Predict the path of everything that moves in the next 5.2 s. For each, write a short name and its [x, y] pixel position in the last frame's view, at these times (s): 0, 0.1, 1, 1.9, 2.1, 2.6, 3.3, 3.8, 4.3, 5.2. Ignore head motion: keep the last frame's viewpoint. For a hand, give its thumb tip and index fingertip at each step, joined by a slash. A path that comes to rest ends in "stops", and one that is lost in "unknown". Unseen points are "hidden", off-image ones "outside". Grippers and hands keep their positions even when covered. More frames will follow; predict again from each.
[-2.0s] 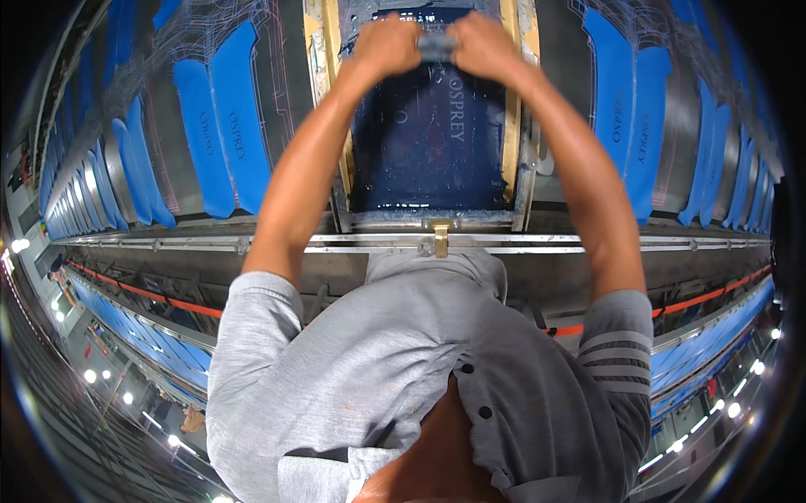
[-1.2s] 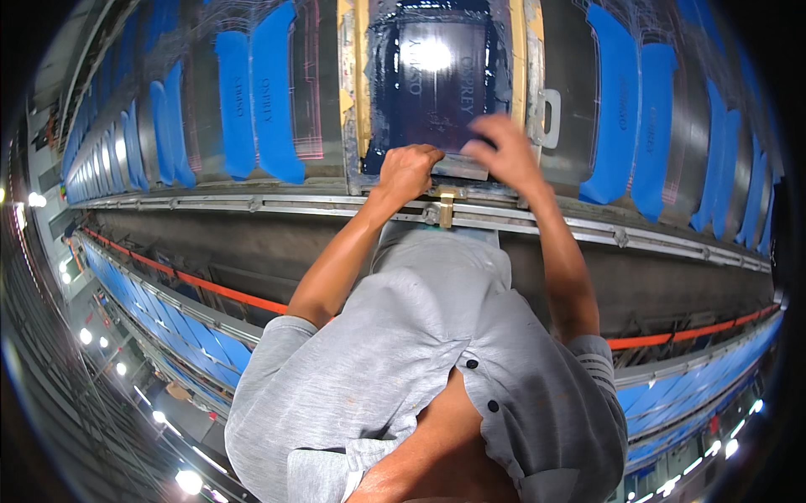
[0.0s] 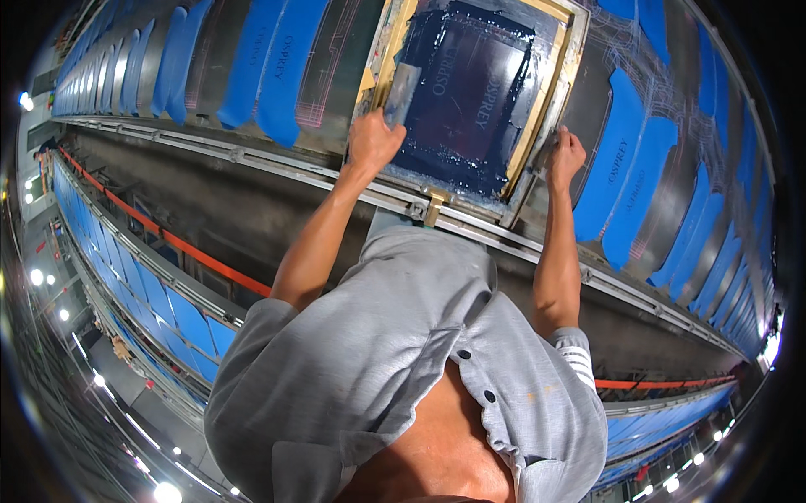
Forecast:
screen printing frame with dark ink: [462, 94] [461, 95] [459, 93] [461, 88] [461, 88] [461, 88] [461, 88] [461, 88] [461, 88] [329, 45]
gray squeegee: [398, 103] [392, 104] [464, 113] [449, 148] [446, 153] [492, 35] [476, 74] [469, 93] [443, 160] [308, 123]
left hand: [399, 127]/[385, 126] [390, 126]/[378, 125] [437, 113]/[456, 99] [429, 144]/[445, 141] [422, 150]/[439, 150] [471, 22]/[482, 21] [459, 69]/[473, 68] [449, 86]/[465, 86] [423, 166]/[434, 142] [284, 125]/[306, 112]
right hand: [564, 128]/[556, 140] [562, 126]/[554, 138] [557, 126]/[553, 138] [468, 156]/[465, 147] [466, 163]/[463, 157] [509, 40]/[508, 36] [495, 83]/[490, 77] [489, 102]/[484, 94] [538, 126]/[559, 122] [430, 65]/[431, 82]

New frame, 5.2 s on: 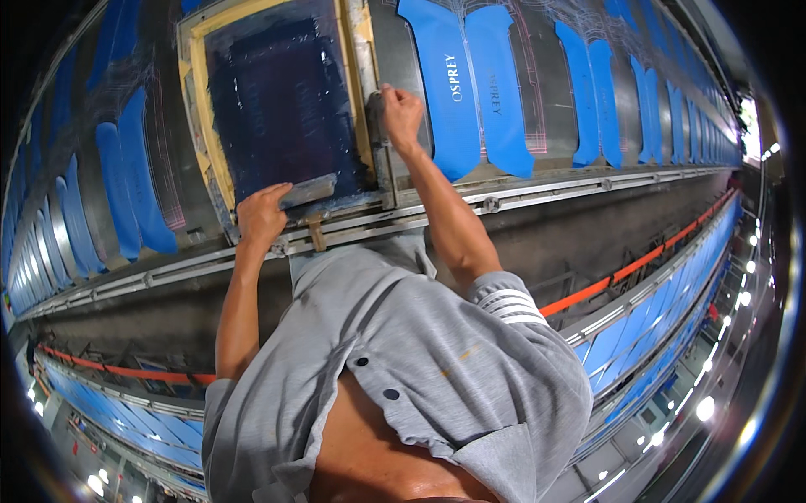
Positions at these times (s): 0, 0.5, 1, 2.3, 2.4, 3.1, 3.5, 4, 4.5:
screen printing frame with dark ink: [282, 107] [267, 125] [262, 122] [262, 115] [262, 115] [262, 115] [262, 115] [262, 115] [263, 126]
gray squeegee: [298, 194] [282, 216] [269, 108] [268, 70] [273, 59] [286, 180] [273, 52] [290, 201] [295, 200]
left hand: [275, 208]/[290, 184] [260, 227]/[272, 206] [242, 118]/[253, 100] [251, 79]/[259, 66] [253, 71]/[261, 59] [268, 184]/[280, 174] [256, 65]/[266, 50] [271, 204]/[284, 189] [276, 210]/[287, 191]
right hand: [386, 85]/[391, 101] [365, 94]/[371, 110] [365, 100]/[378, 108] [287, 72]/[290, 67] [289, 63]/[291, 58] [305, 173]/[304, 170] [291, 49]/[292, 46] [304, 200]/[303, 186] [379, 84]/[386, 96]

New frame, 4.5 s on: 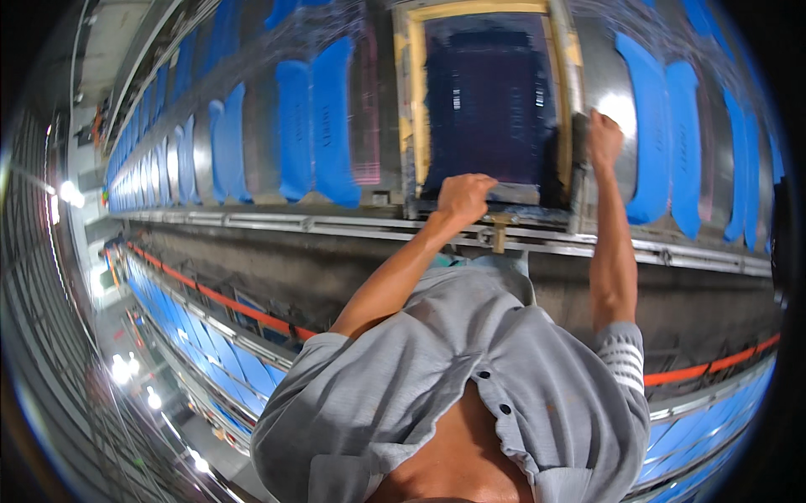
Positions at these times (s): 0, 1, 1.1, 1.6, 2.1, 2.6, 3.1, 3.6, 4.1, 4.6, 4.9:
screen printing frame with dark ink: [491, 111] [335, 116] [341, 120] [400, 120] [466, 108] [466, 105] [461, 96] [436, 106] [375, 116] [348, 118] [333, 115]
gray squeegee: [501, 192] [366, 186] [372, 185] [385, 191] [389, 199] [388, 197] [392, 196] [385, 193] [375, 191] [363, 177] [370, 91]
left hand: [480, 196]/[495, 182] [353, 191]/[358, 187] [356, 188]/[359, 187] [381, 205]/[389, 187] [377, 211]/[389, 202] [371, 214]/[383, 205] [372, 216]/[385, 207] [377, 198]/[385, 187] [365, 201]/[366, 199] [347, 178]/[354, 164] [348, 96]/[359, 89]
right hand: [595, 108]/[595, 120] [455, 102]/[455, 118] [455, 101]/[458, 118] [497, 105]/[499, 119] [539, 110]/[559, 121] [541, 109]/[562, 123] [538, 110]/[564, 126] [522, 106]/[543, 114] [488, 111]/[496, 119] [449, 103]/[459, 113] [429, 91]/[442, 86]

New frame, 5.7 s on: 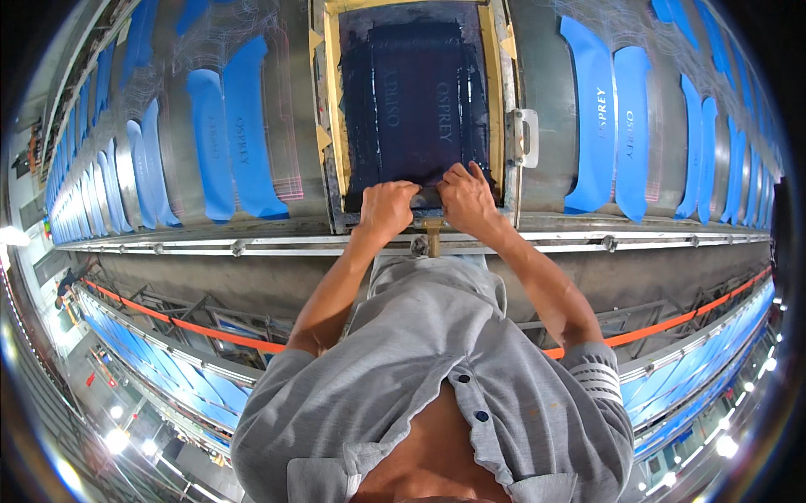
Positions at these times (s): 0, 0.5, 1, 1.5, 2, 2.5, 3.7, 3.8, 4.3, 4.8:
screen printing frame with dark ink: [417, 107] [417, 107] [417, 107] [417, 107] [417, 107] [405, 109] [247, 131] [249, 124] [225, 135] [225, 135]
gray squeegee: [427, 197] [425, 41] [428, 183] [424, 42] [428, 203] [429, 199] [261, 189] [257, 158] [253, 66] [260, 202]
left hand: [404, 195]/[416, 186] [401, 47]/[410, 35] [402, 184]/[412, 176] [399, 47]/[408, 40] [406, 200]/[420, 188] [400, 206]/[420, 187] [241, 194]/[251, 179] [237, 165]/[247, 150] [238, 77]/[246, 68] [245, 198]/[253, 193]
right hand: [451, 193]/[447, 186] [450, 46]/[451, 40] [451, 181]/[449, 175] [448, 47]/[451, 43] [443, 196]/[444, 173] [535, 97]/[535, 105] [338, 107]/[345, 111] [339, 109]/[344, 113] [258, 72]/[265, 55] [270, 197]/[271, 192]

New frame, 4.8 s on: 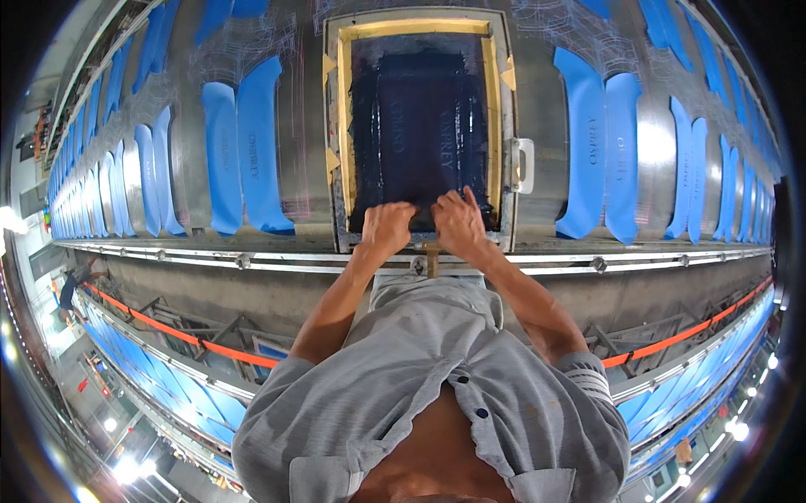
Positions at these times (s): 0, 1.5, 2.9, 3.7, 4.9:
screen printing frame with dark ink: [421, 132] [421, 132] [304, 124] [252, 140] [244, 153]
gray squeegee: [423, 220] [430, 74] [311, 205] [267, 205] [259, 86]
left hand: [402, 213]/[410, 209] [409, 81]/[412, 76] [294, 214]/[301, 197] [250, 211]/[259, 200] [244, 94]/[251, 87]
right hand: [441, 215]/[439, 209] [453, 77]/[450, 74] [389, 114]/[393, 125] [334, 126]/[341, 131] [265, 91]/[270, 81]

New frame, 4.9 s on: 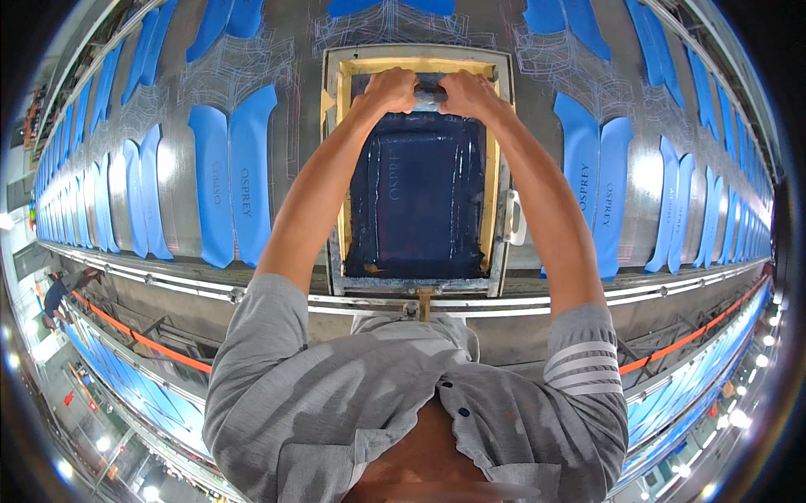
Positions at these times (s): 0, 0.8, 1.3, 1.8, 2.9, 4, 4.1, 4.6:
screen printing frame with dark ink: [418, 179] [418, 179] [418, 179] [418, 179] [428, 166] [251, 172] stops
gray squeegee: [428, 98] [426, 140] [422, 208] [423, 143] [429, 236] [260, 234] [257, 234] [256, 207]
left hand: [404, 102]/[408, 94] [405, 150]/[409, 135] [400, 207]/[404, 205] [403, 150]/[405, 138] [403, 241]/[418, 227] [238, 237]/[250, 229] [238, 239]/[249, 230] [235, 211]/[244, 200]
right hand: [443, 109]/[445, 98] [449, 144]/[449, 138] [442, 207]/[439, 204] [448, 146]/[448, 138] [521, 168]/[524, 171] [335, 163]/[341, 166] [334, 163]/[340, 166] [331, 166]/[337, 171]

